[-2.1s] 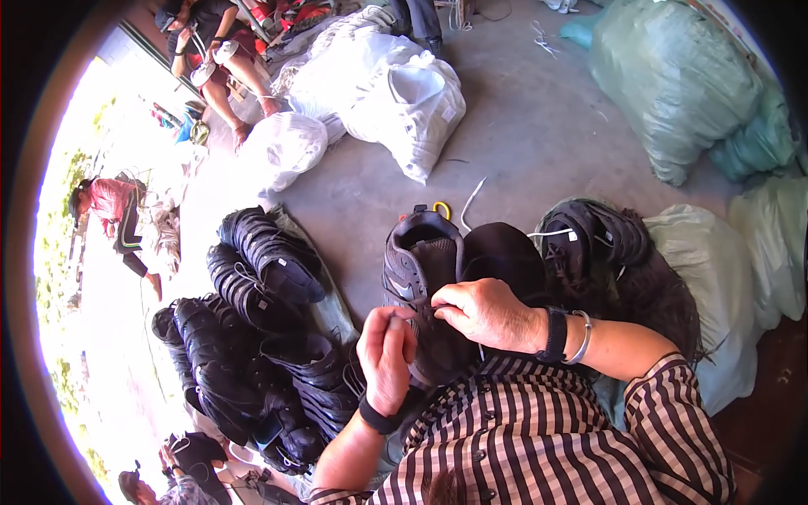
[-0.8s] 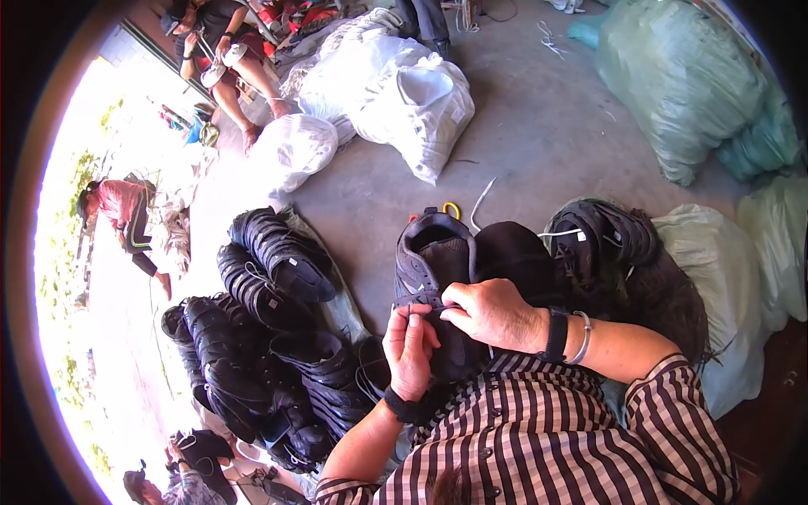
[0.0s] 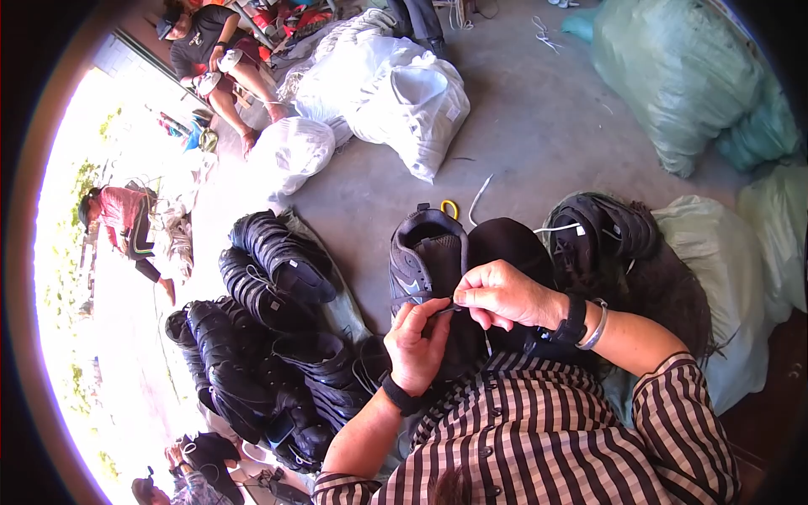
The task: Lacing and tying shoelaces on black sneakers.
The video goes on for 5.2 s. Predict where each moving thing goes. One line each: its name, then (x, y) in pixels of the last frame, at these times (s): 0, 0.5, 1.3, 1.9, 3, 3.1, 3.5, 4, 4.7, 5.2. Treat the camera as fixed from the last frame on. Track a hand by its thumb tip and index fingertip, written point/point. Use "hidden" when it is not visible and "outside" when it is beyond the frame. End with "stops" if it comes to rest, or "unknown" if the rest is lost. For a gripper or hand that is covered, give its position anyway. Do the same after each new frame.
black shoelace: (447, 308) (460, 291) (438, 300) (447, 302) (445, 299) (446, 296) (441, 275) (444, 274) (458, 254) (442, 302)
left hand: (444, 315)/(438, 299) (428, 298)/(416, 293) (369, 301)/(371, 297) (405, 308)/(407, 303) (421, 299)/(411, 301) (421, 299)/(411, 301) (424, 285)/(426, 274) (434, 287)/(422, 292) (418, 277)/(421, 262) (411, 296)/(412, 290)
right hand: (456, 293)/(459, 307) (499, 272)/(501, 271) (483, 284)/(479, 280) (474, 287)/(482, 285) (472, 291)/(472, 287) (474, 283)/(472, 279) (466, 290)/(466, 287) (461, 291)/(464, 284) (465, 173)/(461, 185) (464, 255)/(465, 259)

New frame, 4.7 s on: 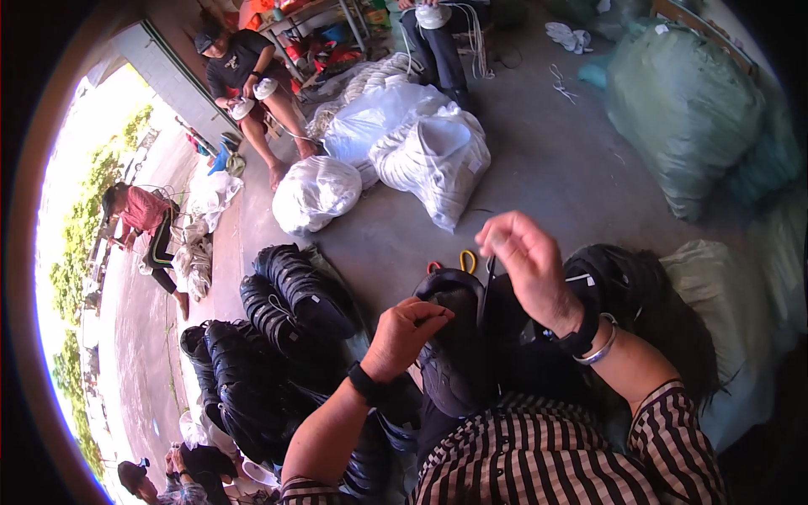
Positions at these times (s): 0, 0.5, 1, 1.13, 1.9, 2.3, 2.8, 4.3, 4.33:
black shoelace: (481, 303) (463, 345) (469, 350) (468, 349) (483, 326) (483, 323) (488, 324) (457, 328) (458, 331)
left hand: (442, 321)/(446, 308) (434, 338)/(435, 333) (436, 337)/(434, 335) (437, 336)/(433, 332) (451, 335)/(456, 320) (453, 329)/(459, 316) (456, 338)/(459, 327) (444, 326)/(448, 325) (448, 327)/(452, 327)
right hand: (494, 233)/(489, 242) (485, 303)/(486, 306) (496, 307)/(494, 310) (495, 304)/(493, 308) (491, 300)/(491, 302) (489, 296)/(488, 300) (487, 283)/(475, 283) (461, 308)/(462, 314) (460, 307)/(461, 312)

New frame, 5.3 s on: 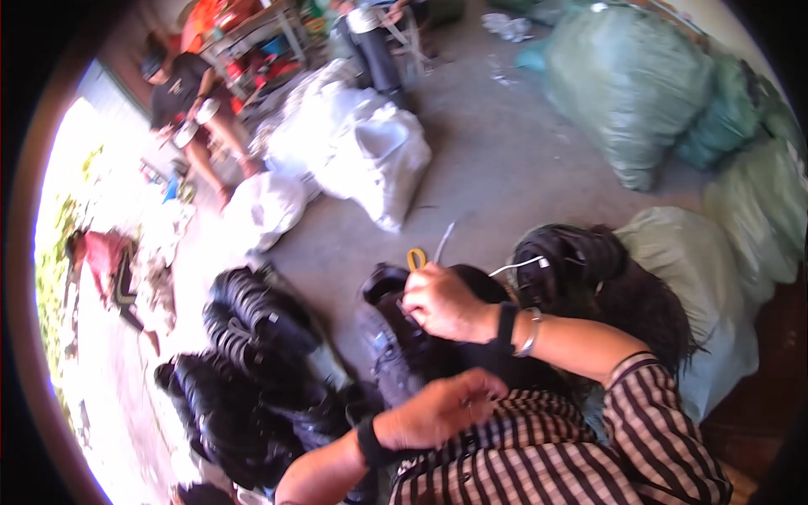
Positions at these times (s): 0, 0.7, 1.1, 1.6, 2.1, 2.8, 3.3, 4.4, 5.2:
black shoelace: (414, 347) (405, 347) (407, 348) (408, 347) (406, 343) (404, 335) (400, 344) (407, 325) (400, 334)
left hand: (482, 401)/(491, 390) (389, 333)/(380, 338) (388, 334)/(381, 338) (388, 335)/(383, 340) (384, 335)/(378, 340) (397, 337)/(387, 336) (383, 358)/(378, 361) (405, 350)/(410, 346) (283, 337)/(286, 321)
right hand: (414, 313)/(413, 312) (416, 324)/(417, 323) (423, 324)/(422, 322) (427, 321)/(425, 320) (415, 324)/(417, 321) (414, 331)/(409, 326) (408, 320)/(411, 319) (409, 306)/(408, 320) (509, 228)/(501, 240)

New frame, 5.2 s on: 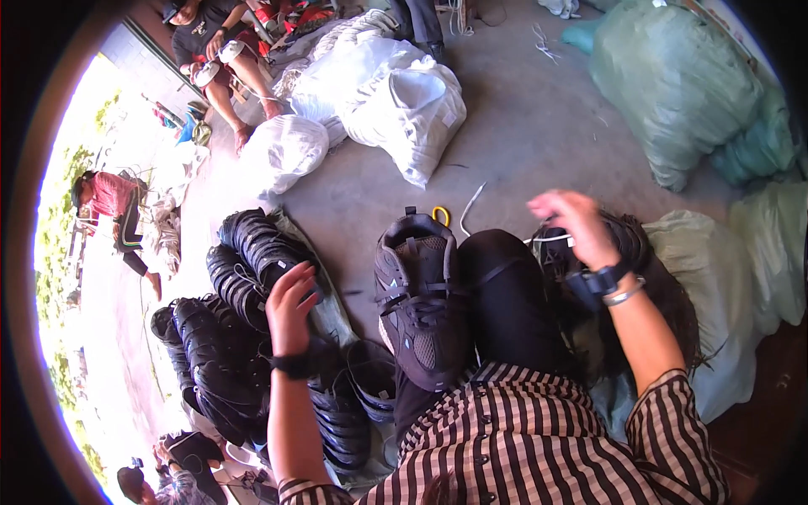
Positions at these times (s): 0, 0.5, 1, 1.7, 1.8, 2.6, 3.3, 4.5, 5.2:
black shoelace: (427, 294) (418, 304) (449, 296) (436, 299) (436, 297) (446, 291) (430, 296) (438, 294) (440, 297)
left hand: (295, 283)/(300, 265) (384, 252)/(381, 235) (404, 329)/(411, 308) (398, 318)/(398, 313) (400, 315)/(402, 311) (383, 313)/(376, 314) (338, 269)/(339, 260) (342, 293)/(324, 262) (395, 295)/(398, 304)
right hand: (559, 199)/(548, 210) (458, 285)/(465, 281) (526, 266)/(523, 277) (470, 284)/(485, 295) (470, 283)/(485, 295) (546, 231)/(545, 232) (481, 310)/(484, 297) (520, 249)/(517, 241) (469, 287)/(473, 287)

